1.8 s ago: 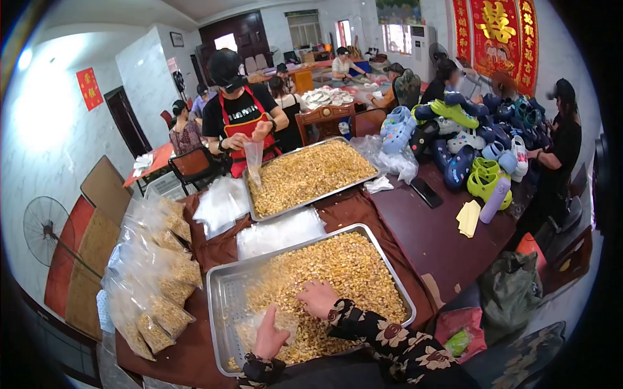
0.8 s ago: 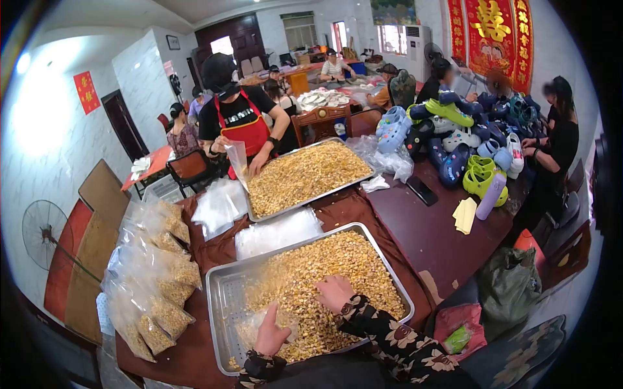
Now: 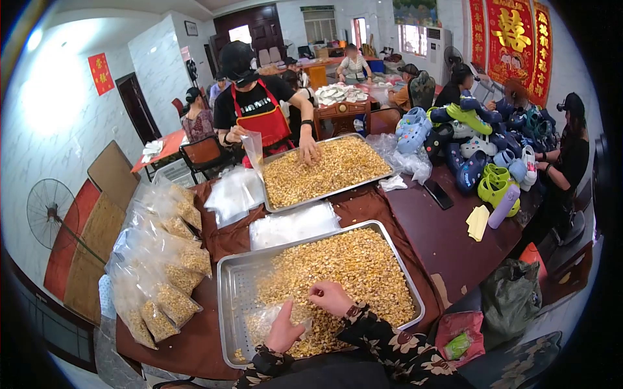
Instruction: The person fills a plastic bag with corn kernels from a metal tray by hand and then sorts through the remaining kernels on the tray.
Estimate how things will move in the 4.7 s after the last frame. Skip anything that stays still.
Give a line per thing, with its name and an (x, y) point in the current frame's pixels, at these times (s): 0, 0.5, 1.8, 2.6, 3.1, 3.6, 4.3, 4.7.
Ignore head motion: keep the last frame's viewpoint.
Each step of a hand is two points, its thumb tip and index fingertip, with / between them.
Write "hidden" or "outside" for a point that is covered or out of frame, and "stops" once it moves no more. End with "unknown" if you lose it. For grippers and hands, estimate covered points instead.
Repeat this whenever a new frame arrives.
clear plastic bag partly filled with corn: (274, 323) (269, 321) (263, 325) (261, 321) (258, 323) (270, 324) (291, 327) (289, 325)
left hand: (301, 325)/(289, 299) (297, 324)/(285, 299) (299, 324)/(286, 301) (296, 327)/(285, 300) (284, 328)/(290, 319) (290, 330)/(290, 305) stops
right hand: (309, 297)/(312, 293) (341, 293)/(345, 283) (293, 318)/(293, 313) (337, 307)/(351, 287) (334, 297)/(337, 293) (295, 324)/(295, 320) (334, 315)/(336, 308) (312, 311)/(310, 308)

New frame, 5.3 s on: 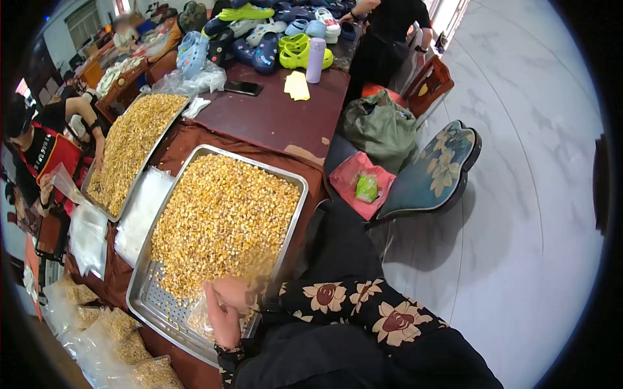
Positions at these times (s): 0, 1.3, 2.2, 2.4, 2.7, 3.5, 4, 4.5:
clear plastic bag partly filled with corn: (206, 316) (199, 318) (198, 305) (195, 310) (201, 302) (211, 293) stops
left hand: (229, 307)/(209, 283) (213, 314)/(188, 292) (216, 298)/(188, 279) (216, 296)/(187, 278) (216, 300)/(185, 280) (216, 297)/(193, 275) stops
right hand: (218, 296)/(223, 297) (200, 248)/(200, 245) (196, 249)/(198, 250) (205, 284)/(198, 281) (212, 245)/(204, 233) (207, 243)/(205, 241) (218, 255)/(212, 245) (233, 233)/(233, 227)

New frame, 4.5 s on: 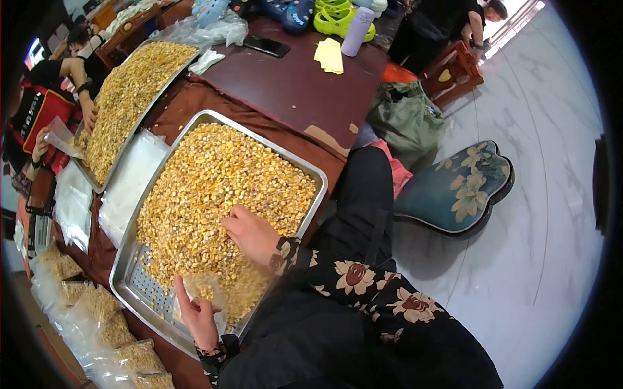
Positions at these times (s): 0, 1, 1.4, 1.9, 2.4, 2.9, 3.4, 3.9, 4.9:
clear plastic bag partly filled with corn: (199, 300) (186, 306) (186, 307) (186, 307) (195, 302) (201, 301) hidden hidden (209, 290)
right hand: (233, 236)/(233, 229) (222, 259)/(202, 227) (207, 246)/(202, 238) (239, 253)/(224, 222) (209, 249)/(206, 242) (217, 241)/(213, 235) unknown

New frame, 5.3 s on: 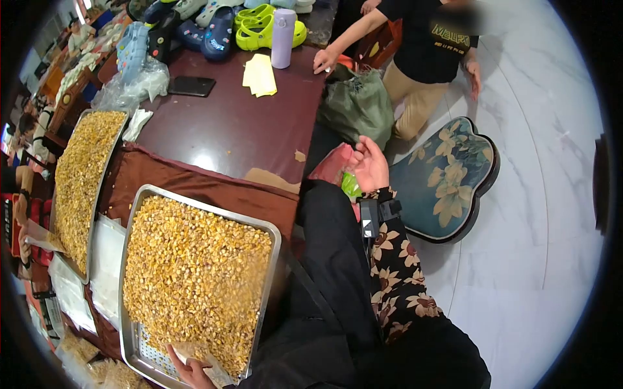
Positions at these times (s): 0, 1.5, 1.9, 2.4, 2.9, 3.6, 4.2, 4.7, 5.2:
clear plastic bag partly filled with corn: (201, 361) (193, 374) (194, 385) (196, 382) (197, 388) outside (192, 388) (190, 382) (186, 382)
left hand: (193, 361)/(167, 345) (192, 381)/(166, 361) (195, 388)/(163, 373) (197, 386)/(168, 370) outside/(170, 375) (196, 388)/(165, 378) outside/(161, 376) (199, 384)/(168, 367) (198, 382)/(162, 370)
right hand: (368, 140)/(363, 138) (197, 302)/(194, 292) (199, 296)/(195, 277) (196, 295)/(193, 288) (185, 310)/(186, 303) (187, 376)/(187, 372) (202, 300)/(199, 284) (180, 317)/(181, 311) (170, 331)/(161, 316)

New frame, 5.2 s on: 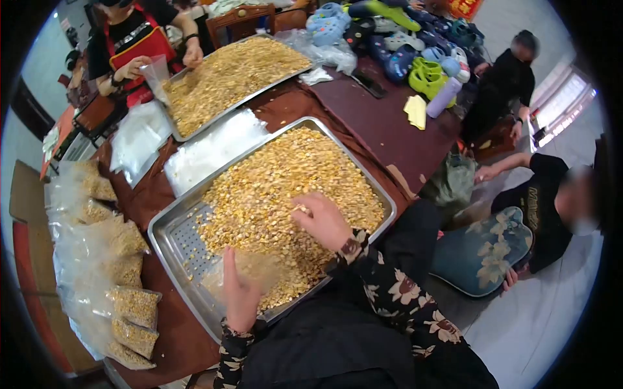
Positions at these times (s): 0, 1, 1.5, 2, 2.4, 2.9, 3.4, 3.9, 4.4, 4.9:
clear plastic bag partly filled with corn: (237, 276) (254, 278) (253, 280) (255, 279) (251, 278) (258, 279) (249, 277) (231, 275) (235, 277) (239, 276)
left hand: (247, 284)/(227, 249) (255, 283)/(239, 247) (254, 285)/(240, 249) (255, 280)/(240, 246) (253, 279)/(238, 249) (261, 279)/(243, 246) (259, 279)/(239, 253) (255, 280)/(234, 246) (256, 284)/(236, 250) (261, 281)/(242, 246)
right hand: (292, 217)/(291, 201) (287, 218)/(288, 217) (253, 250)/(256, 245) (253, 253)/(256, 250) (253, 253)/(255, 250) (254, 251)/(256, 249) (260, 244)/(260, 240) (262, 238)/(259, 237) (302, 235)/(300, 213) (301, 225)/(301, 218)

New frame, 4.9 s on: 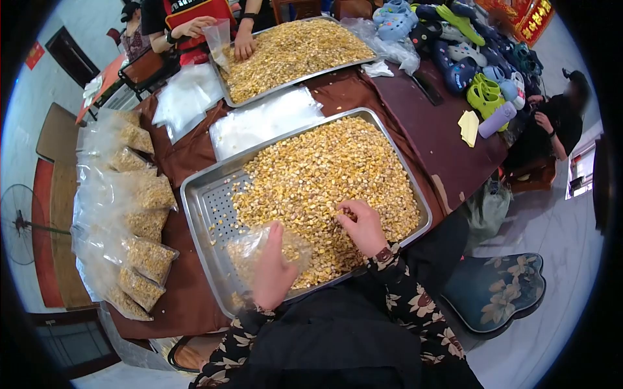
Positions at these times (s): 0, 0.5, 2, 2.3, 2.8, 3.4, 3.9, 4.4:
clear plastic bag partly filled with corn: (265, 253) (264, 253) (265, 256) (264, 254) (263, 254) (258, 257) (220, 279) (270, 247)
left hand: (286, 262)/(276, 224) (289, 263)/(275, 224) (293, 265)/(278, 225) (293, 265)/(279, 225) (292, 266)/(277, 225) (282, 265)/(272, 225) (209, 291)/(193, 245) (304, 258)/(291, 218)
right hand: (340, 216)/(341, 208) (320, 218)/(319, 202) (336, 227)/(335, 209) (327, 226)/(328, 216) (325, 230)/(323, 200) (297, 254)/(288, 240) (345, 221)/(343, 211) (346, 244)/(348, 213)

